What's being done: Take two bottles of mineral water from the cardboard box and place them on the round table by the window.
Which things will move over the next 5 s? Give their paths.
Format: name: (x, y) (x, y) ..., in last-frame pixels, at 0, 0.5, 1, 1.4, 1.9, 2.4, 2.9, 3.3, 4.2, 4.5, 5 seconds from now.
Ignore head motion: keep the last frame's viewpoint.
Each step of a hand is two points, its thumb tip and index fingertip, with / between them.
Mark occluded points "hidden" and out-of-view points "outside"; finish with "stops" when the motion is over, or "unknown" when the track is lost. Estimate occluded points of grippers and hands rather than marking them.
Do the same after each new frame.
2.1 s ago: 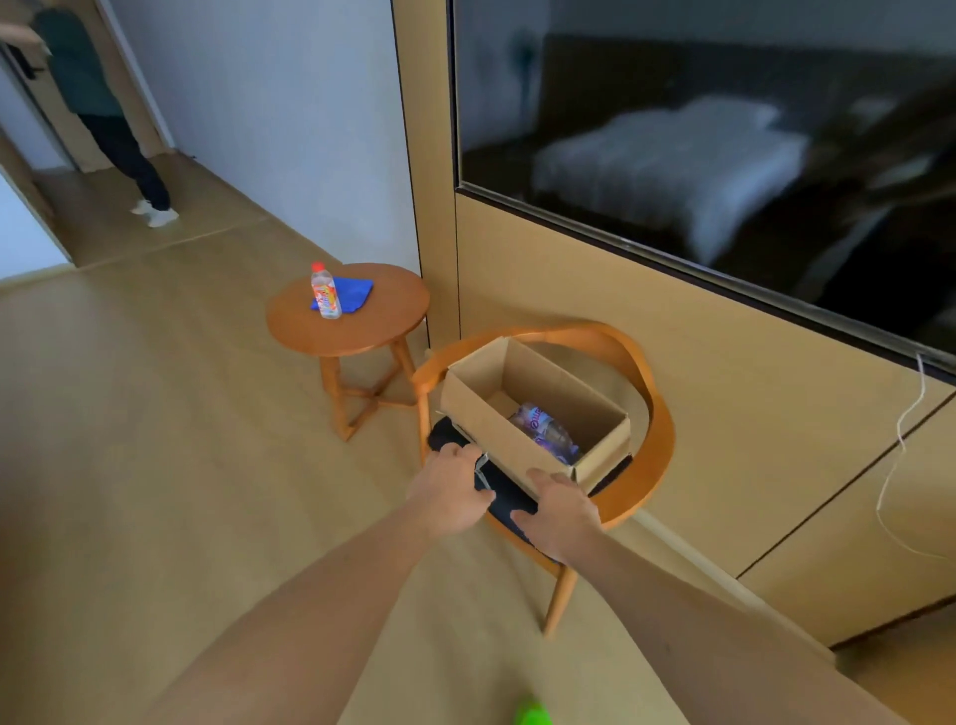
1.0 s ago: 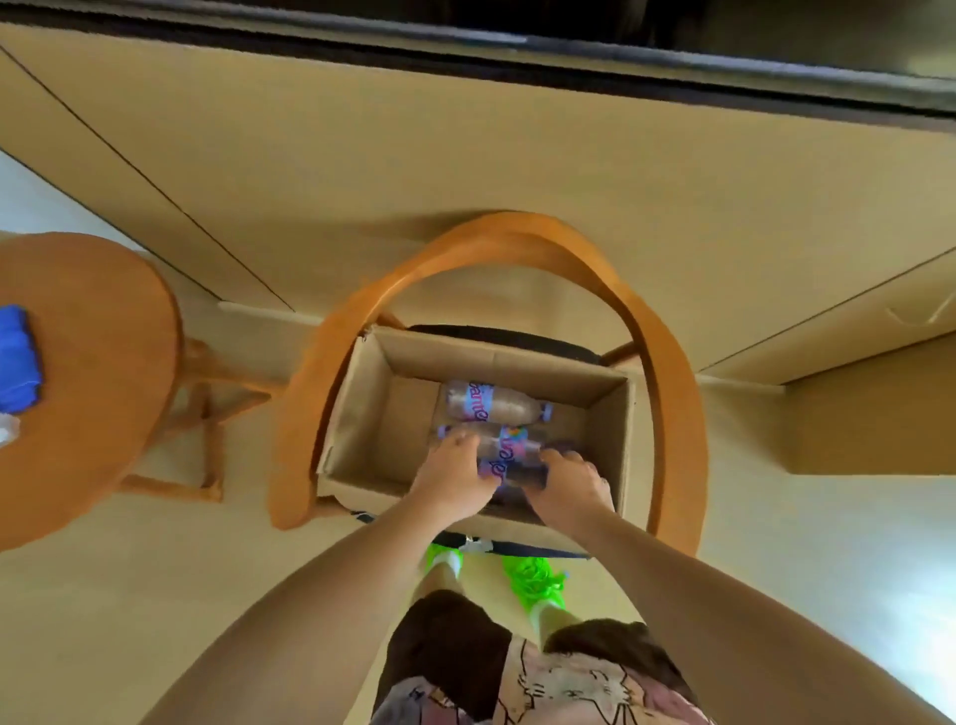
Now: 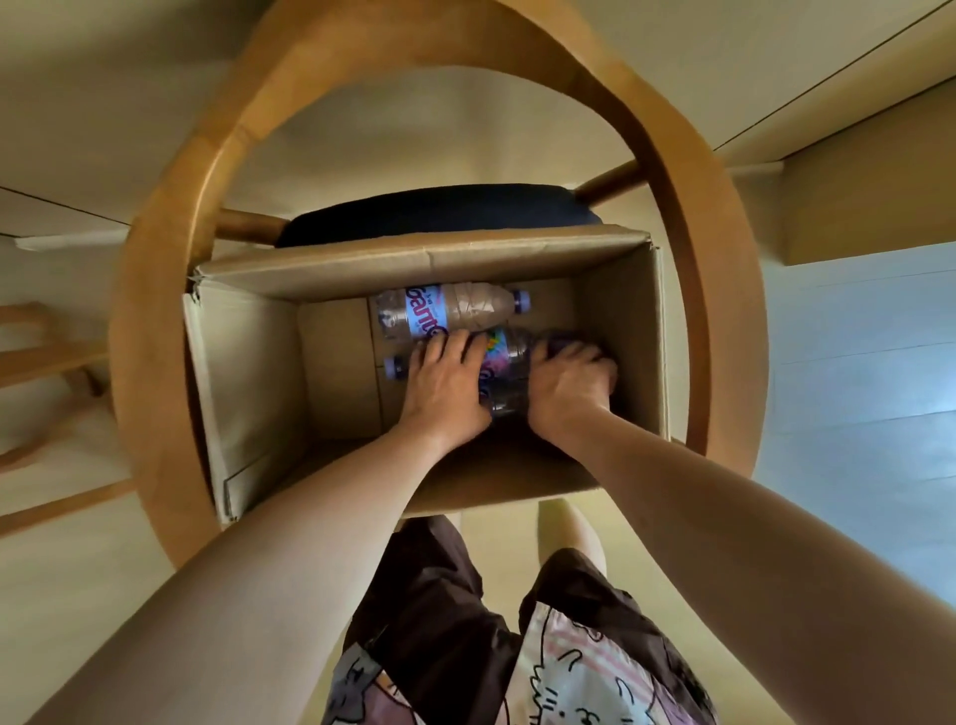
clear water bottle with blue cap: (487, 359) (487, 359) (487, 359) (503, 364) (474, 369) (413, 455) hidden hidden hidden outside outside
clear water bottle with blue cap: (556, 353) (556, 353) (557, 358) (559, 369) (554, 387) (587, 376) outside outside outside outside outside
left hand: (492, 405)/(479, 333) (471, 387)/(490, 329) (463, 392)/(491, 317) (475, 387)/(498, 325) (460, 394)/(459, 326) (479, 408)/(428, 281) unknown
right hand: (542, 399)/(550, 346) (541, 403)/(554, 345) (528, 399)/(557, 341) (531, 397)/(565, 334) (518, 387)/(558, 347) (590, 360)/(550, 356) unknown

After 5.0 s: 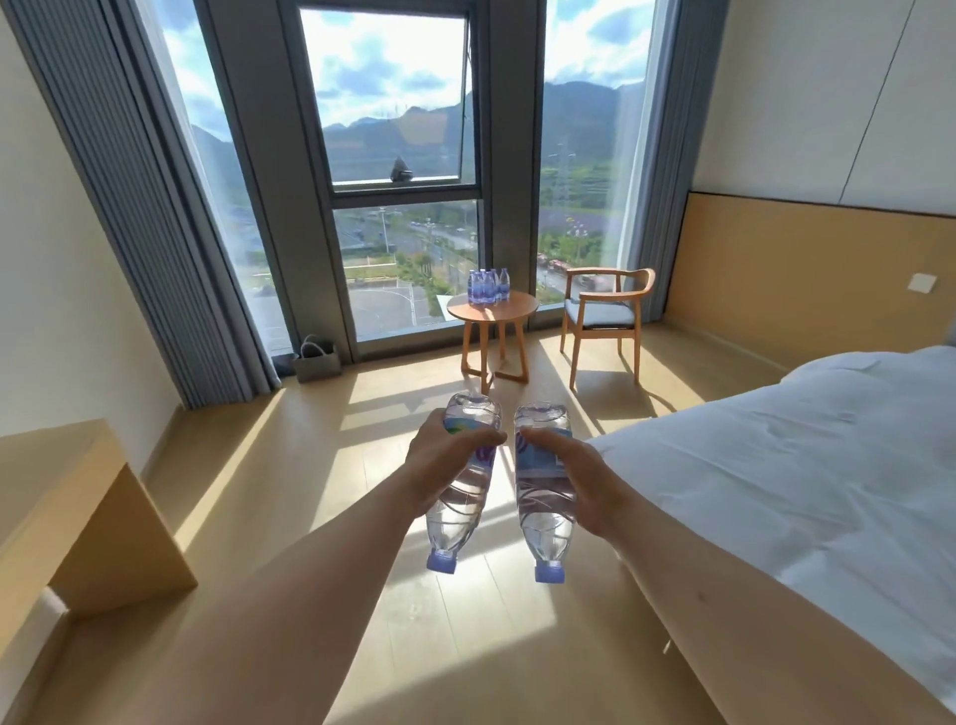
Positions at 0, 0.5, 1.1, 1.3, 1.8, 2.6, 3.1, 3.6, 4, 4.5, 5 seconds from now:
clear water bottle with blue cap: (462, 483) (466, 355) (461, 312) (455, 291) (466, 281) (476, 268) (477, 277) (483, 289) stops
clear water bottle with blue cap: (545, 490) (522, 359) (496, 318) (489, 298) (492, 287) (498, 271) (498, 276) (505, 290) (504, 292) (501, 288) (499, 285)
left hand: (508, 437)/(474, 420) (494, 322)/(472, 319) (480, 286)/(466, 288) (473, 270)/(465, 269) (480, 263)/(473, 266) (486, 252)/(481, 258) (486, 264)/(480, 274) (490, 280)/(485, 285) (491, 283)/(483, 290) (488, 280)/(486, 283) (483, 278)/(484, 280)
right hand: (521, 435)/(518, 446) (505, 316)/(506, 332) (483, 287)/(485, 299) (476, 269)/(479, 282) (483, 263)/(485, 272) (489, 251)/(491, 259) (490, 262)/(492, 267) (498, 278)/(504, 285) (500, 280)/(505, 286) (497, 276)/(500, 281) (496, 275)/(500, 275)

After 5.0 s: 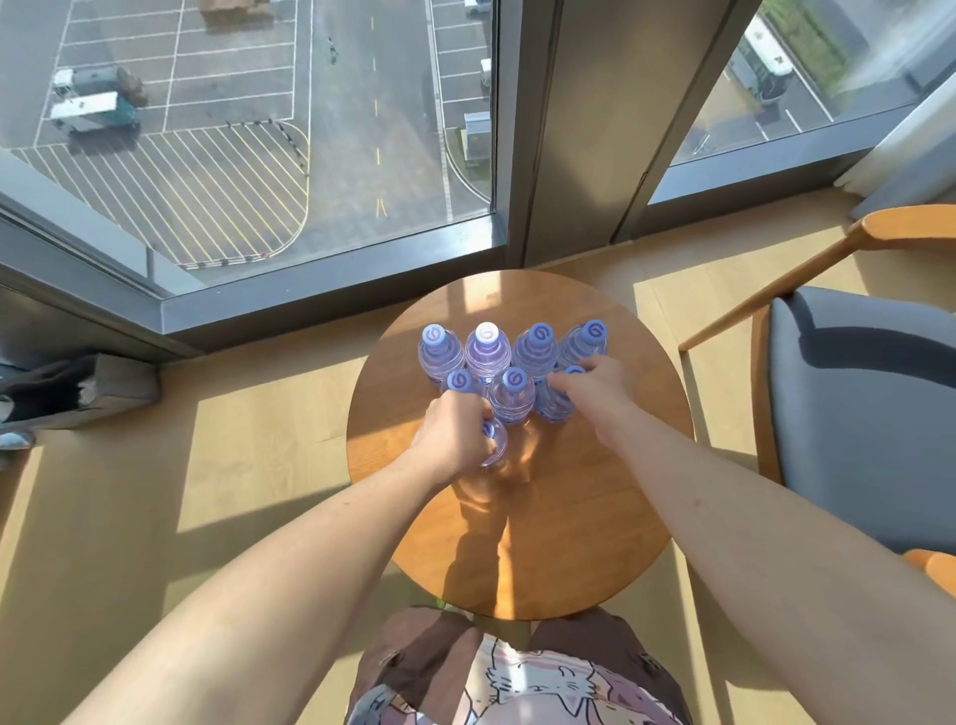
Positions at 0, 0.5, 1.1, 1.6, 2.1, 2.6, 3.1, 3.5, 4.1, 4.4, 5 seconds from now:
left hand: (480, 438)/(486, 432) (484, 428)/(484, 426) (483, 408)/(494, 384) (398, 382)/(365, 336) outside unknown
right hand: (551, 376)/(569, 371) (561, 385)/(577, 379) (545, 400)/(566, 392) (447, 375)/(460, 322) outside unknown

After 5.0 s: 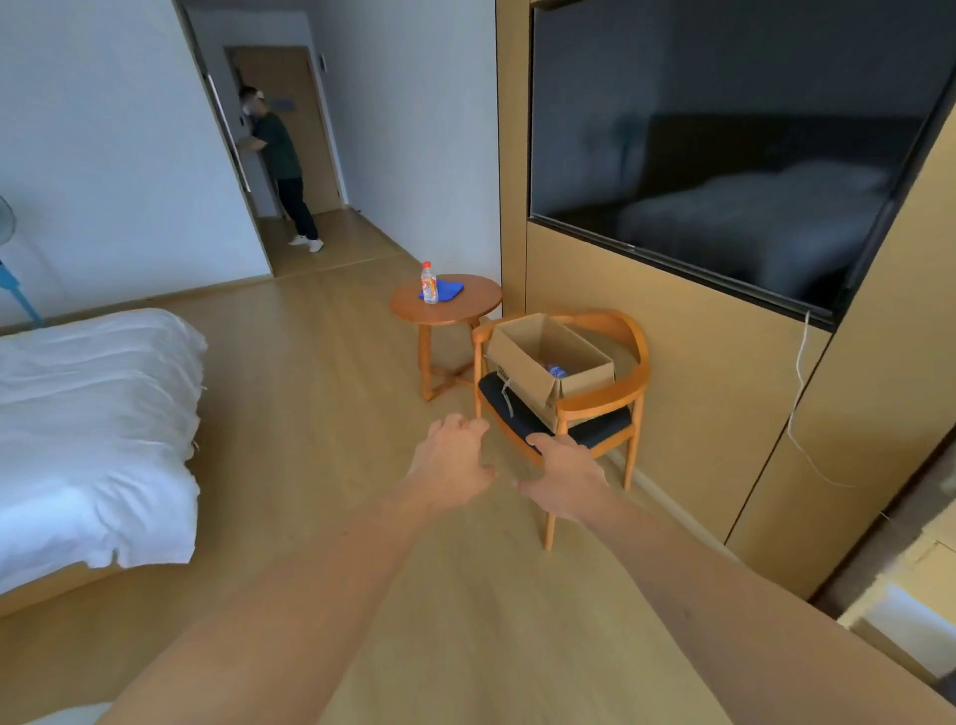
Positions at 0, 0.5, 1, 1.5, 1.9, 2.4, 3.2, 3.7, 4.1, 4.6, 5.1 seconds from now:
clear water bottle with blue cap: (557, 372) (557, 372) (557, 372) (557, 372) (557, 372) (557, 372) (555, 384) (559, 341) (588, 296) (628, 259) (636, 329)
clear water bottle with blue cap: hidden hidden hidden (537, 384) (537, 384) (537, 384) (540, 391) (551, 353) (575, 312) (609, 278) (563, 343)
left hand: (490, 468)/(480, 426) (480, 362)/(476, 344) (485, 326)/(486, 317) (521, 327)/(525, 320) (535, 341)/(540, 338) (547, 365)/(559, 360) (542, 381)/(556, 378) (545, 339)/(560, 337) (573, 300)/(585, 294) (621, 259)/(638, 258) (613, 329)/(644, 337)
right hand: (513, 482)/(527, 442) (491, 372)/(501, 360) (494, 337)/(510, 331) (523, 337)/(529, 342) (532, 356)/(542, 365) (530, 386)/(544, 391) (528, 393)/(544, 394) (539, 359)/(559, 359) (568, 313)/(585, 320) (613, 266)/(637, 283) (593, 308)/(616, 347)

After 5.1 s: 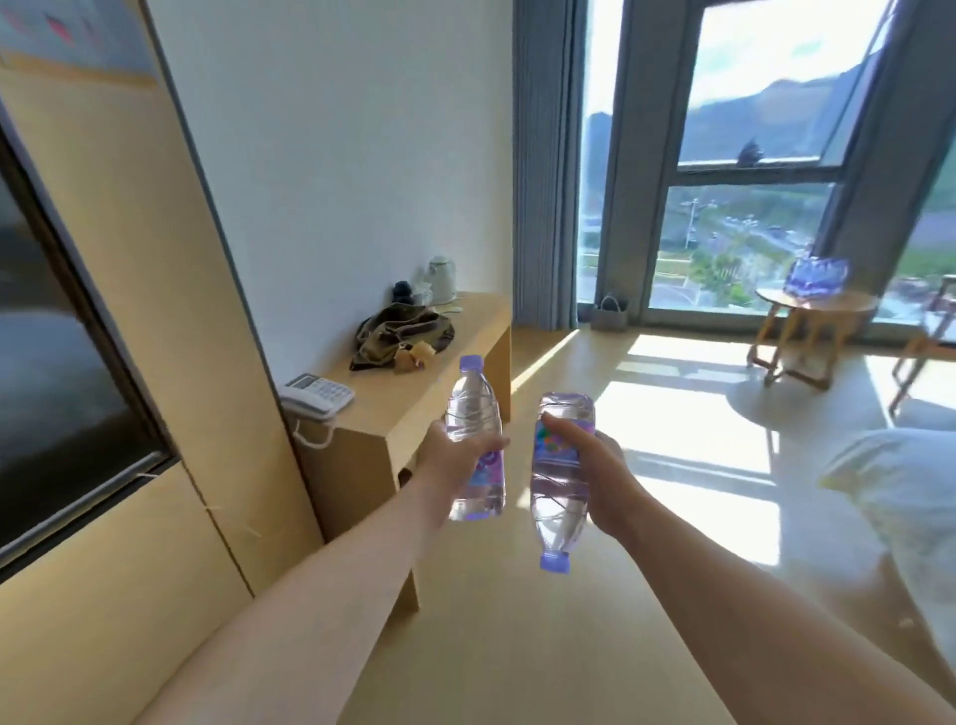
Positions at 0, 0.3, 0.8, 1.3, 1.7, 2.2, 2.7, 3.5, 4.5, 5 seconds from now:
clear water bottle with blue cap: (474, 441) (635, 402) (731, 315) (768, 288) (791, 262) (791, 244) (806, 239) (828, 231) (816, 259) (814, 279)
clear water bottle with blue cap: (560, 478) (706, 440) (782, 343) (805, 310) (826, 277) (818, 253) (829, 247) (849, 234) (842, 253) (837, 269)
left hand: (509, 440)/(483, 433) (672, 406)/(633, 393) (757, 318)/(737, 314) (791, 286)/(773, 288) (812, 255)/(798, 261) (809, 238)/(794, 247) (823, 233)/(809, 246) (841, 223)/(835, 231) (825, 259)/(811, 260) (820, 279)/(812, 279)
right hand: (540, 421)/(536, 431) (689, 389)/(685, 401) (778, 307)/(774, 321) (803, 283)/(800, 297) (823, 256)/(822, 269) (815, 236)/(817, 249) (826, 234)/(828, 246) (844, 227)/(843, 236) (833, 257)/(834, 264) (835, 274)/(830, 277)

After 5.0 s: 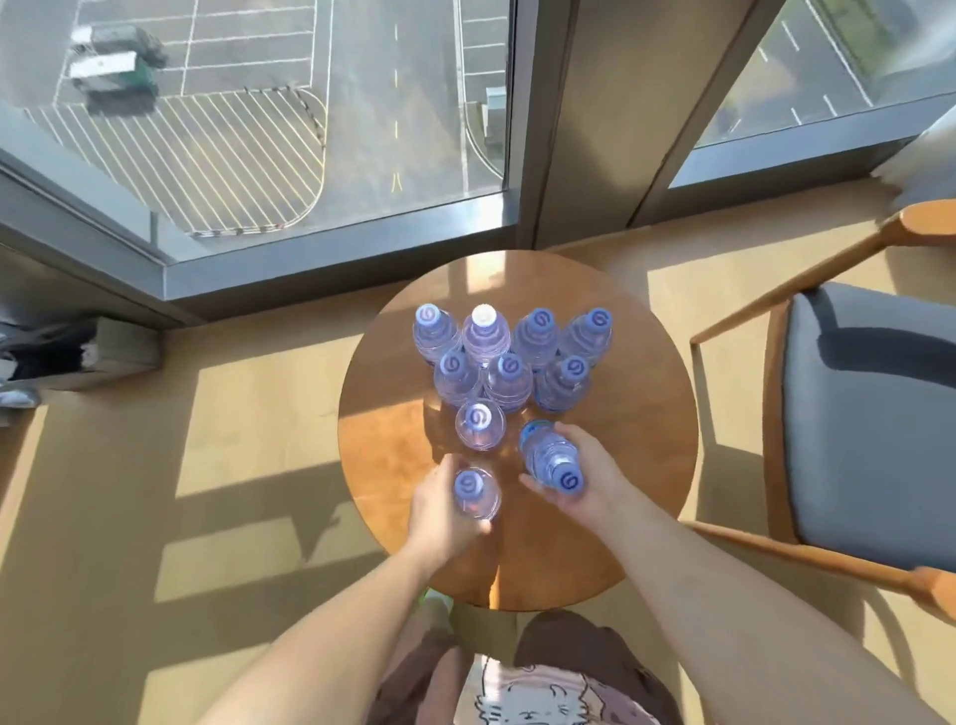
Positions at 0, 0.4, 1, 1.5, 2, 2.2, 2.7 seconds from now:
clear water bottle with blue cap: (475, 493) (490, 492) (483, 491) (478, 494) (495, 482) (495, 479) (486, 503)
clear water bottle with blue cap: (550, 456) (536, 433) stops
left hand: (491, 528)/(468, 476) (490, 512)/(478, 485) (484, 535)/(476, 466) (451, 522)/(451, 457) (435, 513)/(425, 452) (432, 508)/(425, 447) (432, 490)/(429, 425)
right hand: (547, 425)/(533, 434) (544, 407)/(526, 417) (536, 458)/(523, 473) (477, 497)/(487, 482) (510, 483)/(501, 459) (518, 480)/(503, 447) (506, 483)/(525, 443)

